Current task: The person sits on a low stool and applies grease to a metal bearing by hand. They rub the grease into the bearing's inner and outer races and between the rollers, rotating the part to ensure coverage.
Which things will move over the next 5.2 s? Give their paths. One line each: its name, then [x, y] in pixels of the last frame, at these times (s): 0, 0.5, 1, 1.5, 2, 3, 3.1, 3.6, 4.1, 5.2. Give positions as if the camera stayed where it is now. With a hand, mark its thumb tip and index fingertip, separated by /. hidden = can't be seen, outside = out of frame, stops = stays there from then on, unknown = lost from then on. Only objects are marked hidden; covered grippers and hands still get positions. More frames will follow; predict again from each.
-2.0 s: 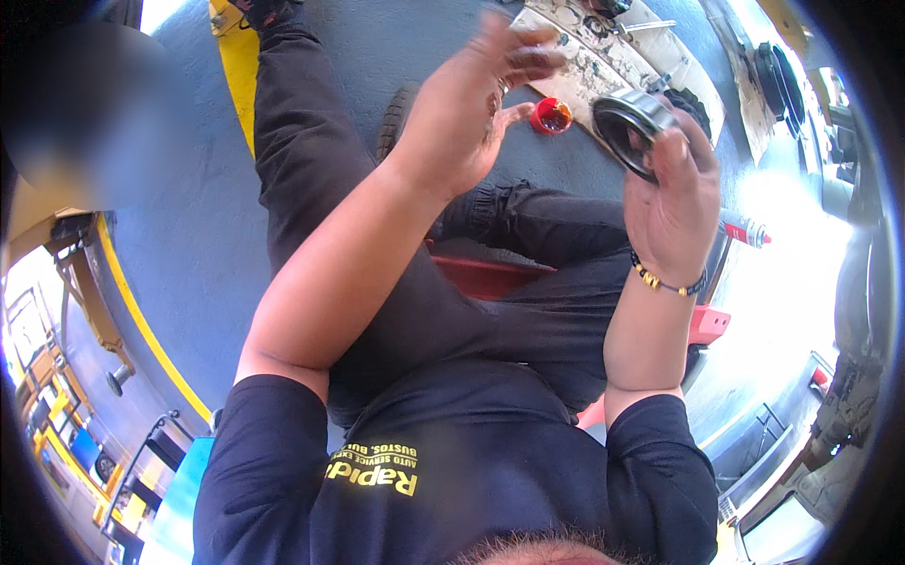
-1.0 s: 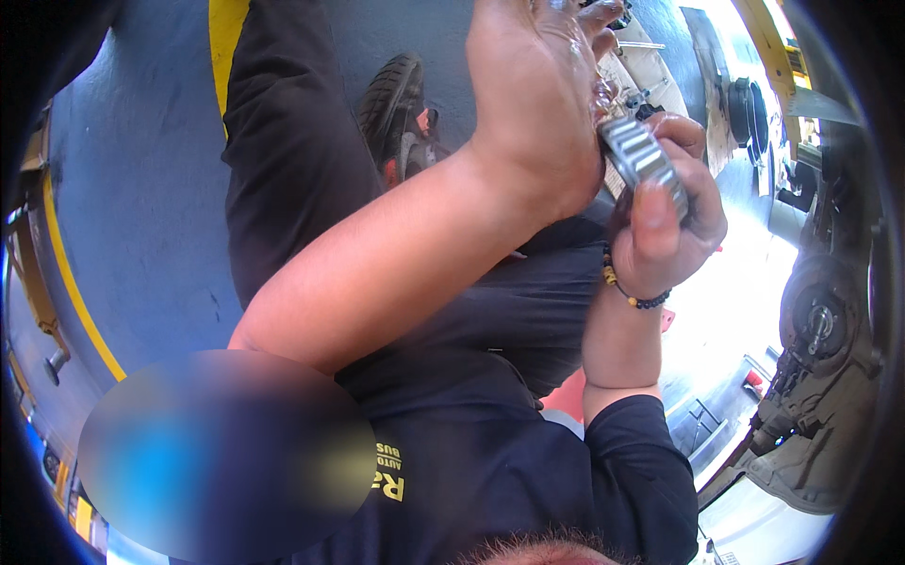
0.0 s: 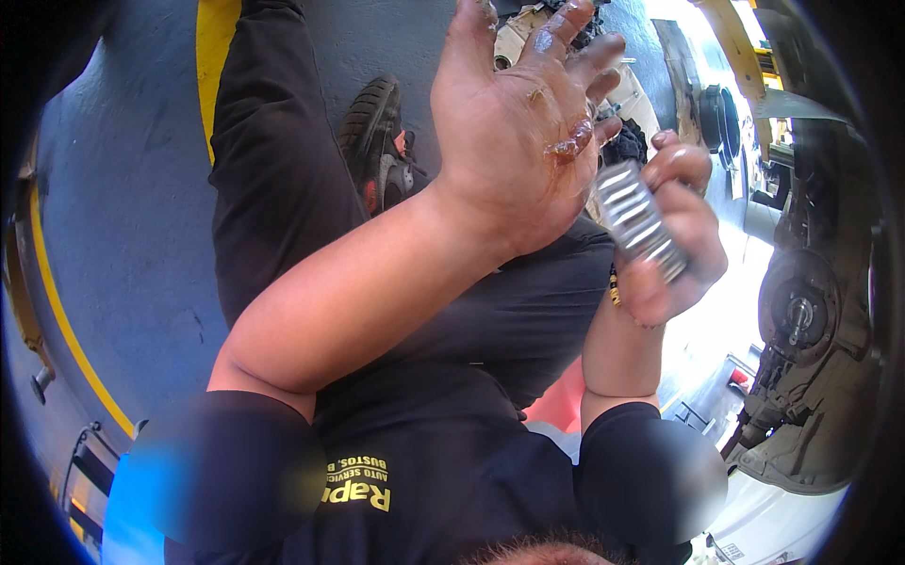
metal tapered roller bearing: [639, 222] [666, 187] [616, 222] [651, 246] [600, 250] [617, 213] [594, 273] [652, 207] [609, 217] [629, 215]
left hand: outside/[598, 8] [463, 1]/[613, 19] [457, 5]/[610, 22] [449, 6]/[608, 21] [443, 12]/[603, 29] [441, 11]/[611, 28] [442, 9]/[608, 28] [426, 6]/[597, 15] [390, 1]/outside [448, 6]/[617, 22]
right hand: [612, 254]/[640, 236] [629, 210]/[653, 209] [580, 250]/[625, 242] [632, 317]/[651, 274] [571, 270]/[615, 262] [582, 249]/[625, 237] [573, 307]/[617, 275] [618, 232]/[645, 226] [666, 202]/[633, 186] [610, 240]/[633, 227]

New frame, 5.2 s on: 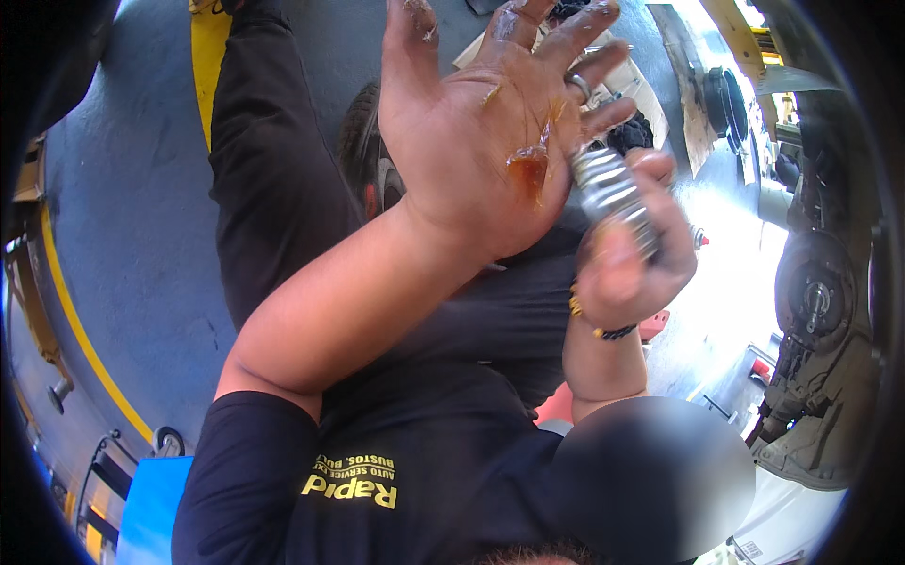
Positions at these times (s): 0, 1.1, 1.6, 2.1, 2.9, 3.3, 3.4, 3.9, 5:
metal tapered roller bearing: [615, 201] [574, 256] [632, 197] [616, 255] [602, 234] [579, 278] [644, 220] [637, 208] [633, 184]
left hand: [404, 7]/outside [425, 10]/[601, 12] [419, 19]/[583, 12] [412, 22]/[571, 8] [413, 16]/outside [375, 23]/outside [382, 20]/outside [395, 3]/outside outside
right hand: [595, 228]/[622, 213] [560, 269]/[605, 249] [583, 223]/[622, 222] [590, 279]/[619, 252] [574, 266]/[603, 230] [588, 319]/[589, 262] [654, 261]/[641, 209] [649, 251]/[645, 205] [594, 218]/[630, 191]

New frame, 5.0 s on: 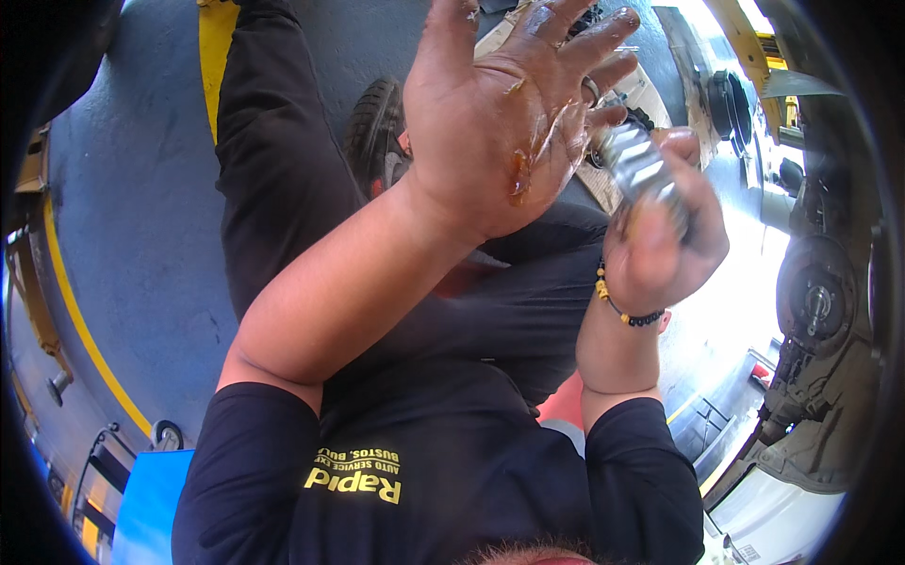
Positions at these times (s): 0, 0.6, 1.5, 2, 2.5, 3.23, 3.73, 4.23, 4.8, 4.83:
metal tapered roller bearing: [641, 179] [615, 197] [584, 245] [615, 191] [605, 245] [648, 199] [625, 180] [609, 163] [604, 171] [601, 183]
left hand: outside outside [360, 22]/outside [376, 11]/outside outside outside [408, 12]/outside [322, 44]/outside [316, 18]/outside [321, 12]/outside
right hand: [603, 211]/[637, 186] [611, 220]/[627, 199] [555, 275]/[591, 243] [593, 208]/[620, 193] [599, 268]/[618, 232] [642, 240]/[641, 196] [664, 238]/[638, 187] [680, 164]/[627, 163] [672, 156]/[622, 141] [673, 169]/[622, 152]

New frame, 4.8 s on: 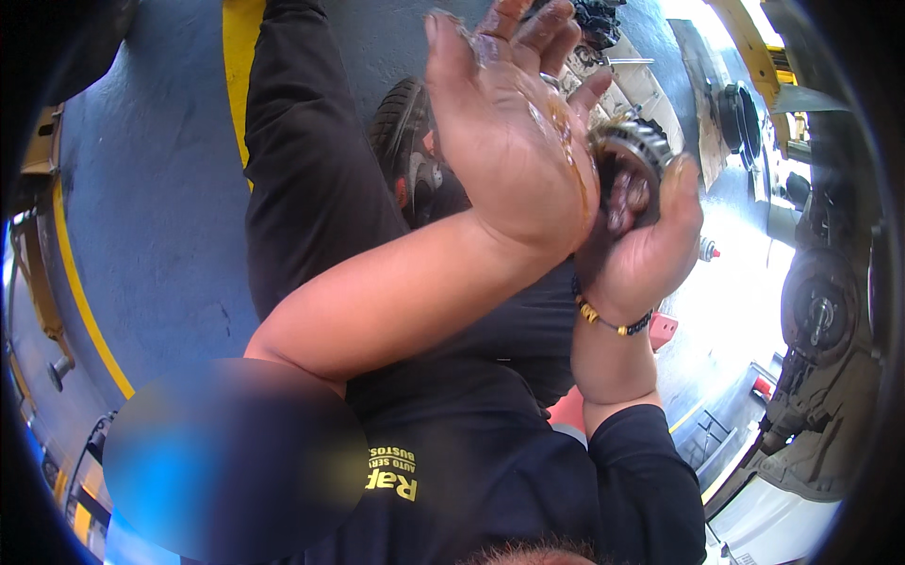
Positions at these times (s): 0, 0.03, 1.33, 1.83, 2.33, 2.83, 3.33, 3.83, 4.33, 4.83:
metal tapered roller bearing: [629, 169] [627, 180] [623, 223] [664, 181] [627, 230] [658, 219] [645, 183] [606, 256] [666, 176] [598, 244]
left hand: [378, 1]/outside outside outside/[630, 3] outside outside/[629, 3] [470, 1]/[635, 6] [487, 15]/[640, 18] [484, 4]/[631, 20] outside/[639, 24] outside/[627, 27]
right hand: [691, 159]/[647, 142] [692, 170]/[646, 152] [679, 202]/[650, 171] [681, 211]/[665, 181] [629, 255]/[640, 227] [638, 259]/[653, 229] [627, 217]/[656, 200] [595, 273]/[633, 247] [623, 217]/[658, 199] [573, 264]/[623, 246]

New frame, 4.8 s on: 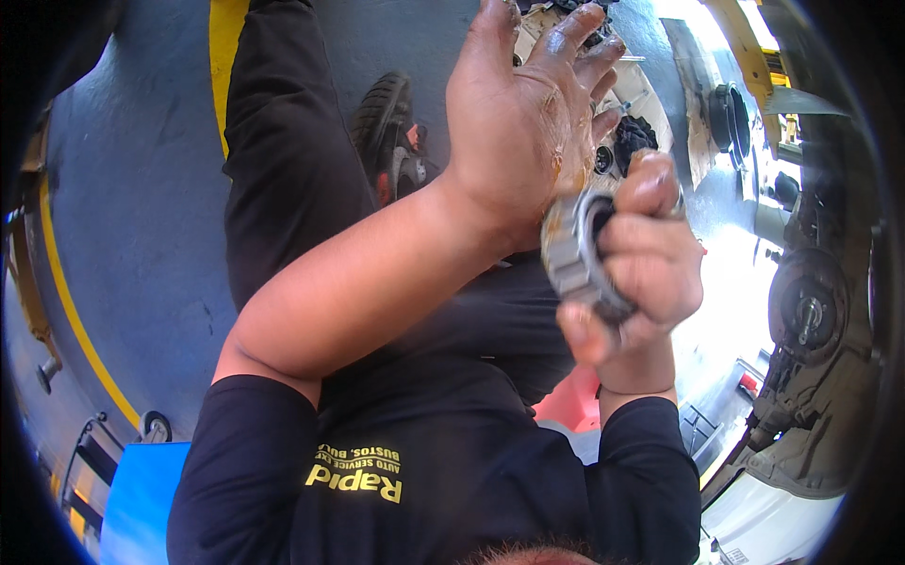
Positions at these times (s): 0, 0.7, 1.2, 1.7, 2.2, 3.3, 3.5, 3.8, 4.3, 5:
metal tapered roller bearing: [585, 254] [584, 237] [591, 227] [596, 222] [644, 190] [618, 207] [654, 204] [550, 279] [579, 271] [645, 153]
left hand: outside/[622, 29] [504, 8]/[636, 35] outside/[647, 51] outside [412, 15]/[540, 5] outside outside outside outside outside
right hand: [559, 275]/[612, 256] [562, 247]/[607, 227] [561, 256]/[608, 230] [589, 247]/[596, 202] [639, 213]/[655, 171] [623, 245]/[627, 209] [632, 248]/[642, 225] [514, 333]/[581, 304] [518, 309]/[586, 320] [688, 177]/[665, 158]

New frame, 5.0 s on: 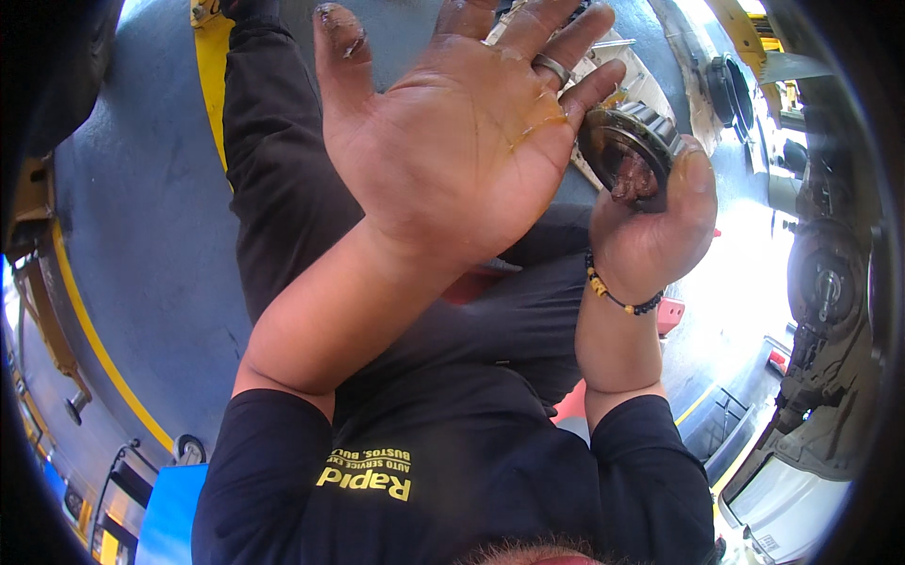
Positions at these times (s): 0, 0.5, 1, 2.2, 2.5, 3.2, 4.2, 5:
metal tapered roller bearing: [629, 153] [607, 154] [605, 191] [650, 142] [638, 156] [616, 165] [629, 183] [616, 169]
left hand: [315, 16]/outside [355, 6]/outside [310, 42]/outside [257, 66]/outside [316, 43]/outside [249, 101]/outside [270, 103]/outside [322, 67]/outside
right hand: [676, 172]/[652, 154] [667, 191]/[642, 132] [691, 190]/[649, 156] [739, 165]/[675, 126] [723, 169]/[673, 125] [694, 165]/[636, 152] [675, 193]/[652, 171] [656, 171]/[646, 159]

